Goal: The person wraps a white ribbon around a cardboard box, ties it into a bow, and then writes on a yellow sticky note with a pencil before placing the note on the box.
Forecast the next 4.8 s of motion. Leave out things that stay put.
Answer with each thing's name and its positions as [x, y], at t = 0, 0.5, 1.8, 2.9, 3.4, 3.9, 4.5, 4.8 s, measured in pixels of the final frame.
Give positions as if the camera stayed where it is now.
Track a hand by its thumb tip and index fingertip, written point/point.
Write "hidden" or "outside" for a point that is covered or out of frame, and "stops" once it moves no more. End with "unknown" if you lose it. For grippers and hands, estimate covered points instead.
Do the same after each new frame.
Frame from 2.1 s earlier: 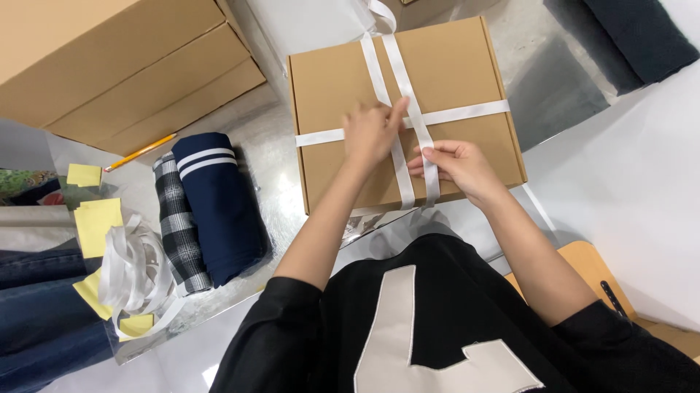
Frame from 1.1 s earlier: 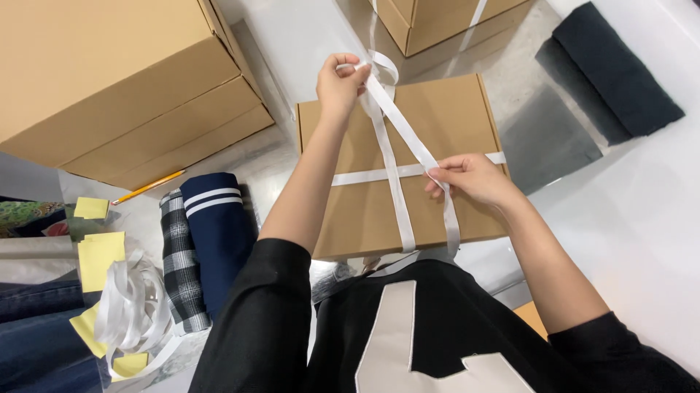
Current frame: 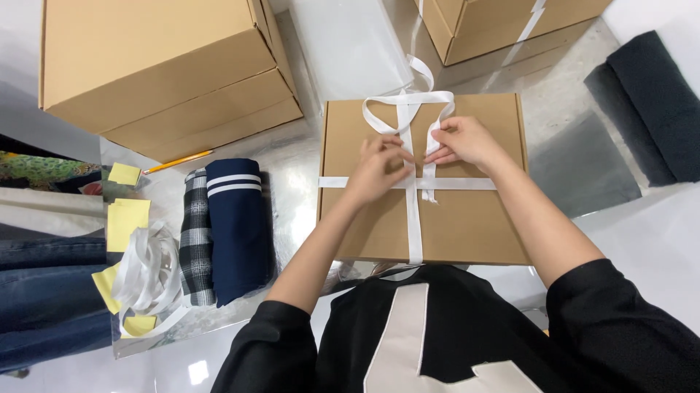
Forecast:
white ribbon: [420, 164] [419, 180] [440, 258] [423, 193] [418, 186] [420, 210] [430, 278] [432, 301]
left hand: [411, 171]/[413, 160] [426, 204]/[423, 203] [413, 347]/[419, 337] [418, 217]/[401, 195] [419, 194]/[418, 183] [415, 222]/[423, 211] [429, 351]/[438, 340] [416, 377]/[423, 361]
right hand: [431, 133]/[433, 131] [452, 172]/[449, 149] outside/[437, 382] [447, 231]/[441, 220] [426, 207]/[422, 197] [428, 265]/[419, 259] [461, 353]/[457, 319] [455, 371]/[435, 345]

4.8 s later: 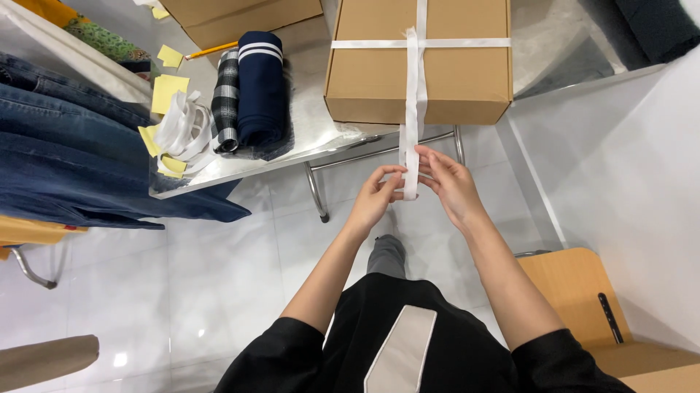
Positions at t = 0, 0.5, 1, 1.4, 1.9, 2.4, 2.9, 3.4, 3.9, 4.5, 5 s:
flat cardboard box: [420, 52] [420, 52] [420, 52] [420, 52] [420, 52] [420, 52] [420, 52] [420, 52] [420, 52] [420, 52] [414, 39]
white ribbon: [415, 98] [415, 94] [411, 78] [411, 55] [413, 50] [409, 48] [407, 56] [403, 50] [404, 46] [410, 57] [407, 39]
left hand: [399, 173]/[407, 168] [403, 141]/[411, 135] [393, 128]/[404, 127] [387, 97]/[392, 97] [408, 80]/[413, 71] [400, 70]/[404, 51] [406, 51]/[397, 36] [403, 14]/[396, 20] [399, 17]/[397, 5] outside outside
right hand: [429, 155]/[417, 147] [433, 180]/[422, 173] [418, 116]/[406, 109] [406, 81]/[396, 82] [414, 75]/[402, 79] [402, 67]/[393, 71] [401, 60]/[394, 65] [407, 44]/[415, 35] outside [405, 30]/[412, 37] outside

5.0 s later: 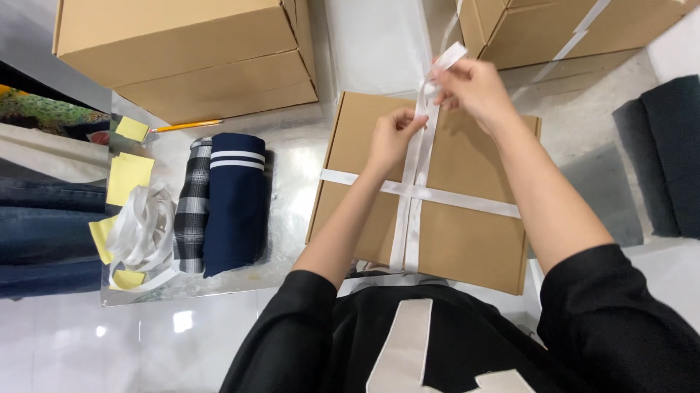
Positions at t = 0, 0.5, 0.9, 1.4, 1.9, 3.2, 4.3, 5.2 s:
flat cardboard box: [421, 192] [425, 187] [425, 187] [431, 190] [432, 187] [427, 193] [429, 196] [415, 207]
white ribbon: [413, 180] [411, 184] [407, 184] [411, 184] [414, 186] [419, 192] [426, 203] [420, 203]
left hand: [427, 118]/[424, 125] [419, 142]/[400, 138] [417, 209]/[404, 204] [424, 202]/[421, 207] [424, 193]/[412, 192] [401, 201]/[419, 189] [406, 209]/[425, 203] [397, 212]/[383, 210]
right hand: [433, 73]/[430, 70] [416, 134]/[415, 136] [412, 136]/[412, 137] [413, 131]/[415, 135] [412, 131]/[415, 139] [493, 142]/[485, 152] [459, 238]/[474, 231] [450, 249]/[446, 247]

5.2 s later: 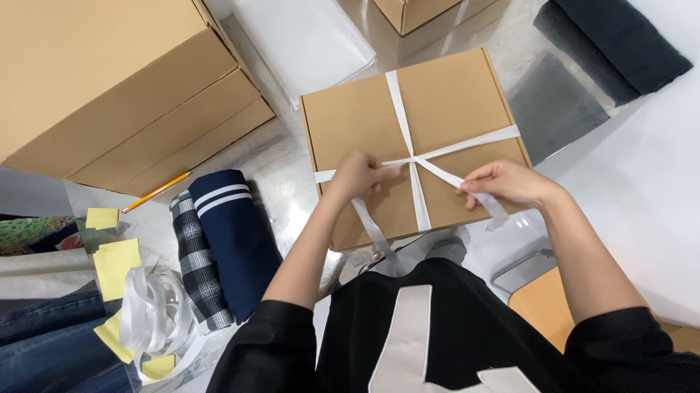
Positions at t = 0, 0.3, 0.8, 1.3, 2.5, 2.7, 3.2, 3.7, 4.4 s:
white ribbon: [413, 159] [409, 161] [411, 163] [410, 162] [408, 162] [411, 162] [419, 173] [420, 163] [413, 162]
left hand: [397, 176]/[383, 181] [377, 161]/[378, 166] [411, 128]/[413, 136] [407, 158]/[414, 154] [412, 162]/[410, 149] [412, 162]/[411, 150] [415, 173]/[420, 171] [414, 166]/[420, 162] [375, 167]/[378, 165]
right hand: [460, 187]/[454, 188] [468, 175]/[465, 183] [434, 117]/[434, 130] [415, 157]/[409, 153] [414, 172]/[414, 148] [418, 168]/[414, 149] [425, 171]/[416, 153] [427, 156]/[420, 146] [460, 145]/[456, 141]

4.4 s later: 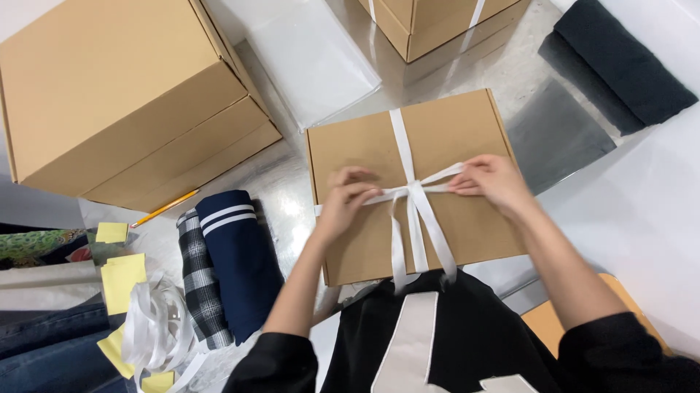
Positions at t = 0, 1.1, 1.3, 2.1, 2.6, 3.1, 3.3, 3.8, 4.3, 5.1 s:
white ribbon: [415, 189] [416, 191] [417, 189] [420, 187] [420, 191] [421, 190] [424, 187] [429, 174] stops
left hand: [377, 192]/[381, 190] [395, 221]/[391, 219] [407, 237]/[403, 226] [422, 174]/[401, 155] [380, 193]/[377, 169] [383, 212]/[363, 183] [388, 218]/[372, 189] [356, 232]/[343, 217] [168, 369]/[160, 366] [123, 281]/[108, 275]
right hand: [462, 172]/[459, 167] [427, 226]/[433, 221] [437, 205]/[435, 201] [430, 243]/[439, 231] [452, 158]/[450, 151] [450, 154]/[460, 142] [441, 173]/[442, 168] [350, 209]/[344, 206] [249, 273]/[243, 270] [167, 224]/[164, 207]

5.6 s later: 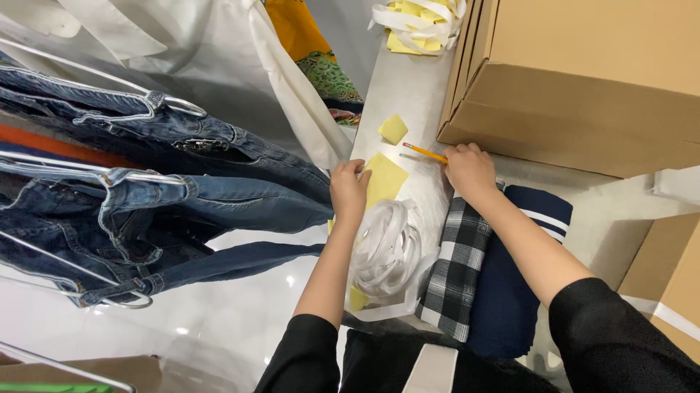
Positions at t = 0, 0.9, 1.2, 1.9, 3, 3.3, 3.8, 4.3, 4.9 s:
flat cardboard box: [667, 286] [667, 286] [667, 286] [667, 286] [667, 286] [667, 286] [667, 286] [626, 309] [612, 318]
yellow pencil: [435, 156] [393, 148] [387, 152] [391, 147] [455, 181] [559, 255] outside outside outside
yellow sticky note: [384, 178] [384, 178] [384, 178] [385, 178] [526, 235] [606, 267] outside outside outside
left hand: [368, 172]/[363, 163] [369, 174]/[367, 163] [369, 173]/[366, 164] [370, 177]/[365, 169] [434, 191]/[416, 172] [500, 215]/[501, 199] outside outside outside
right hand: [449, 166]/[448, 159] [388, 171]/[387, 166] [385, 175]/[390, 171] [390, 170]/[397, 164] [437, 198]/[443, 196] [549, 255]/[545, 246] outside outside outside

